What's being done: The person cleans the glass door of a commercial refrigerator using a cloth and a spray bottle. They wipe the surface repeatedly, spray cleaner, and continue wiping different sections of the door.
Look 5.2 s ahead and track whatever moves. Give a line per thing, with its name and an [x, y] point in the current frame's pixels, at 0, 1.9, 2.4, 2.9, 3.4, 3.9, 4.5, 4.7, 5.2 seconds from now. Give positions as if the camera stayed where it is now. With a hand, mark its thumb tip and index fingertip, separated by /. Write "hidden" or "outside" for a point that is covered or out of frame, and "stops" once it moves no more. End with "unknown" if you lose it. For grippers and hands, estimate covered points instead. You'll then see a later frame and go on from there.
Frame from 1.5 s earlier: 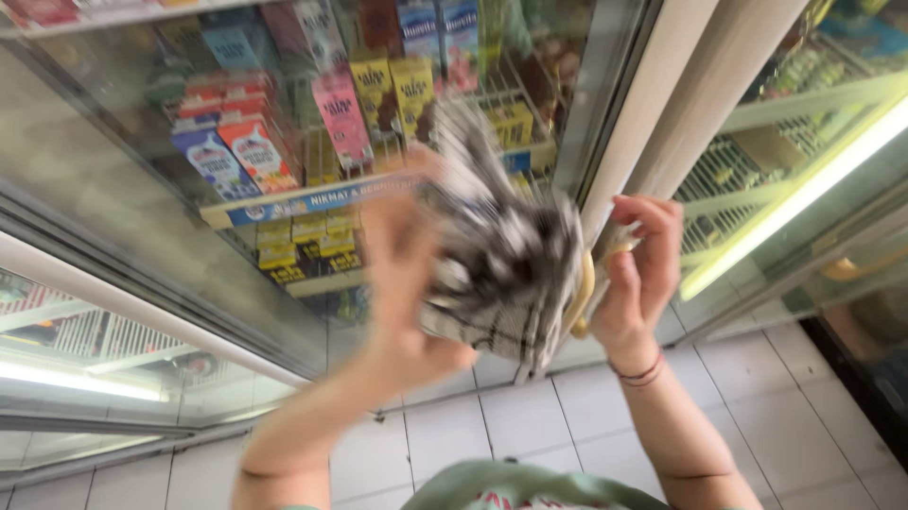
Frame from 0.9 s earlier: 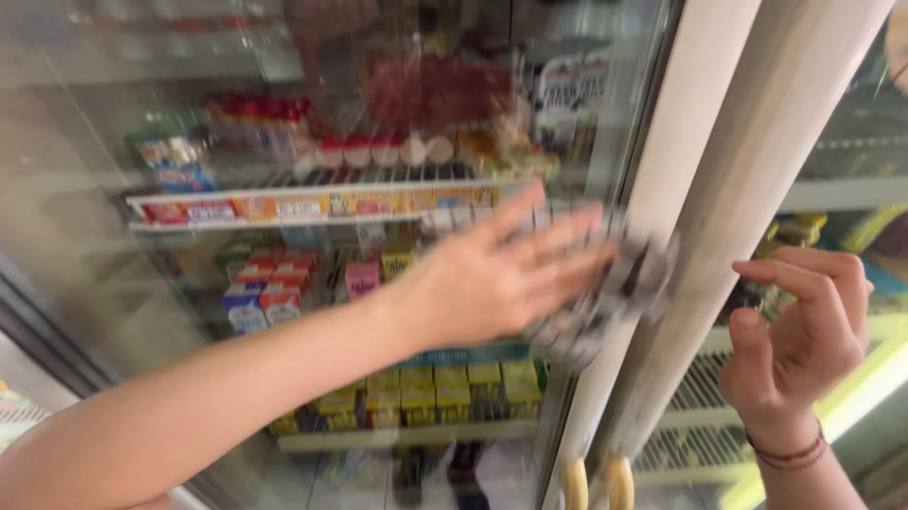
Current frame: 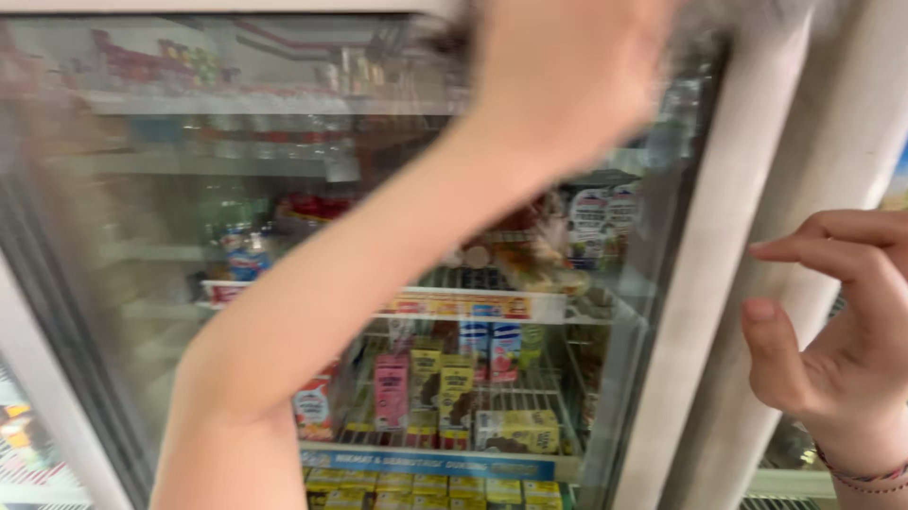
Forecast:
checkered cloth: [461, 31] [378, 505] outside [643, 359] outside outside [294, 452] outside [308, 492]
left hand: [628, 98]/[693, 28] outside outside [611, 342]/[637, 303] outside outside [293, 493]/[303, 453] outside [296, 502]/[309, 491]

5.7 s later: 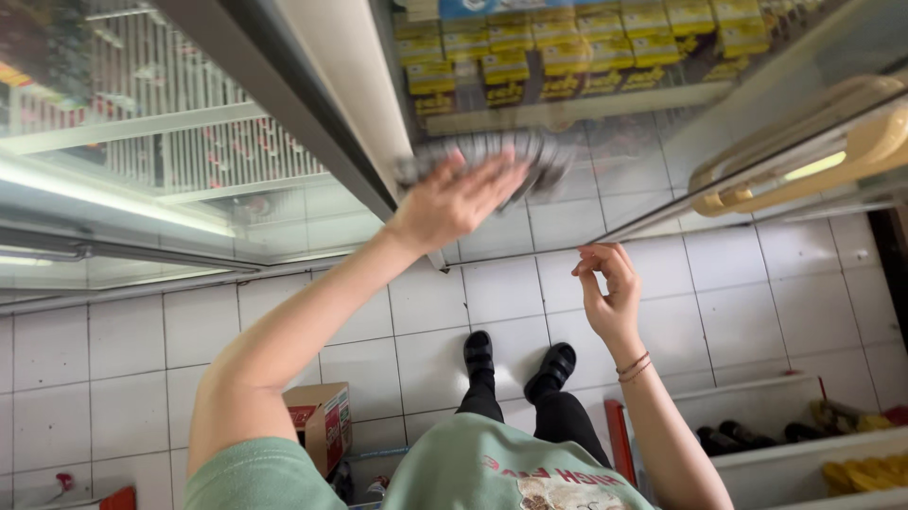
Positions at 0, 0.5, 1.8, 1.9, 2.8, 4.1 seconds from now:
checkered cloth: [499, 160] [502, 221] [788, 184] [732, 206] [716, 198] [453, 246]
left hand: [488, 186]/[522, 172] [504, 235]/[534, 219] [773, 183]/[830, 179] [728, 209]/[779, 198] [698, 205]/[737, 194] [461, 238]/[450, 233]
right hand: [585, 266]/[580, 250] [635, 311]/[635, 292] [714, 262]/[714, 250] [709, 257]/[713, 245] [701, 231]/[744, 207] [567, 263]/[562, 245]

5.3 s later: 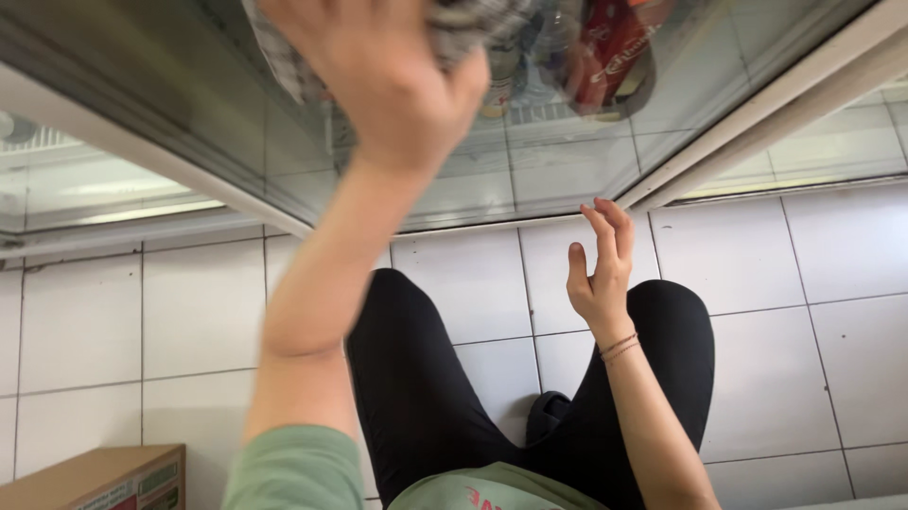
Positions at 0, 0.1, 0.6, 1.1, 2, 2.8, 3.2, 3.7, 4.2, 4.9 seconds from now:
checkered cloth: [390, 28] [522, 51] [502, 198] outside [634, 294] outside outside hidden outside outside
left hand: [450, 59]/outside [503, 94]/[542, 56] [490, 229]/[521, 211] [721, 93]/[871, 48] [580, 292]/[581, 280] outside outside outside outside outside
right hand: [578, 244]/[583, 211] [580, 242]/[588, 209] [610, 251]/[623, 222] [610, 248]/[619, 223] [641, 312]/[685, 290] outside outside outside outside outside

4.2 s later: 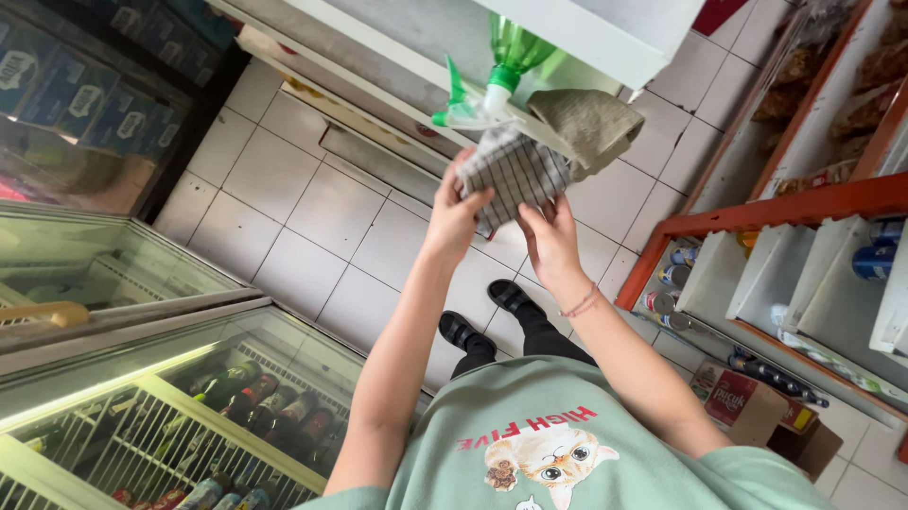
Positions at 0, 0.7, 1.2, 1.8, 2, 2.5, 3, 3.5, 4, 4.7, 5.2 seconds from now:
checkered cloth: [514, 173] [558, 388] stops
green spray bottle: [516, 50] [498, 91] [253, 290] outside outside hidden hidden hidden outside [121, 430] [199, 379]
left hand: [491, 193]/[475, 149] [440, 139]/[454, 145] [159, 391]/[192, 391] outside outside unknown
right hand: [525, 211]/[540, 179] [489, 259]/[481, 238] [374, 303]/[378, 213] outside outside unknown

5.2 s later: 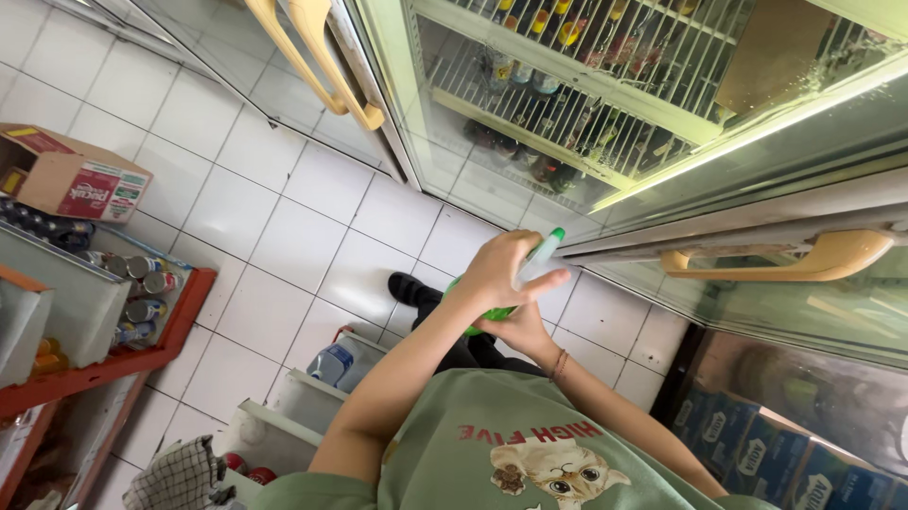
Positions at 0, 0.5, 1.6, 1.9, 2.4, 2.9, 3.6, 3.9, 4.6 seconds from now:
green spray bottle: [497, 300] [422, 242] outside outside outside outside outside outside hidden
plain gray-brown cloth: [68, 393] [68, 393] [68, 393] [68, 393] [68, 393] [32, 424] [248, 201] [321, 139] outside
left hand: [563, 277]/[536, 258] [452, 193]/[432, 194] [154, 255]/[116, 254] [163, 469]/[144, 457] outside [126, 438]/[108, 440] [130, 241]/[62, 199] [199, 104]/[167, 84] outside
right hand: [474, 321]/[478, 283] [421, 276]/[416, 237] [17, 145]/outside outside outside outside [163, 193]/[166, 185] [239, 88]/[234, 80] outside

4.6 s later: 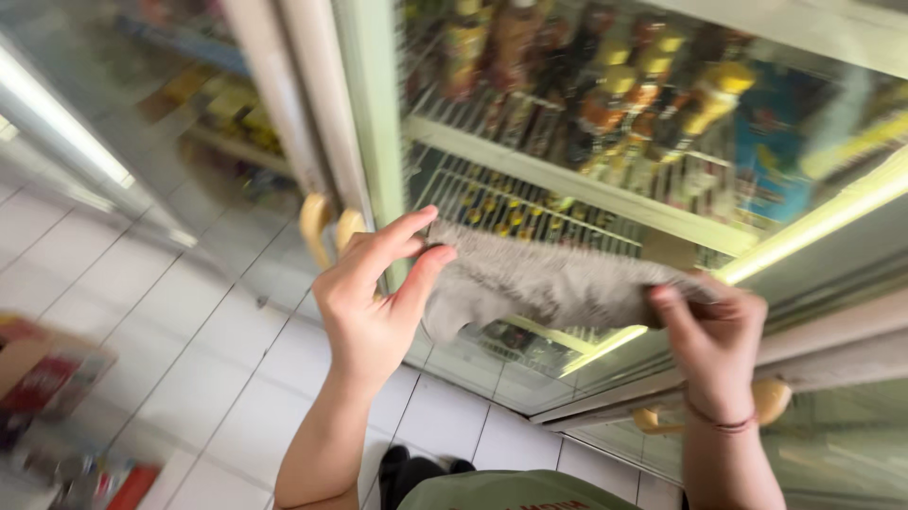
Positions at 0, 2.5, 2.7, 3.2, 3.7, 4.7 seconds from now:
plain gray-brown cloth: [546, 283] hidden hidden hidden hidden outside

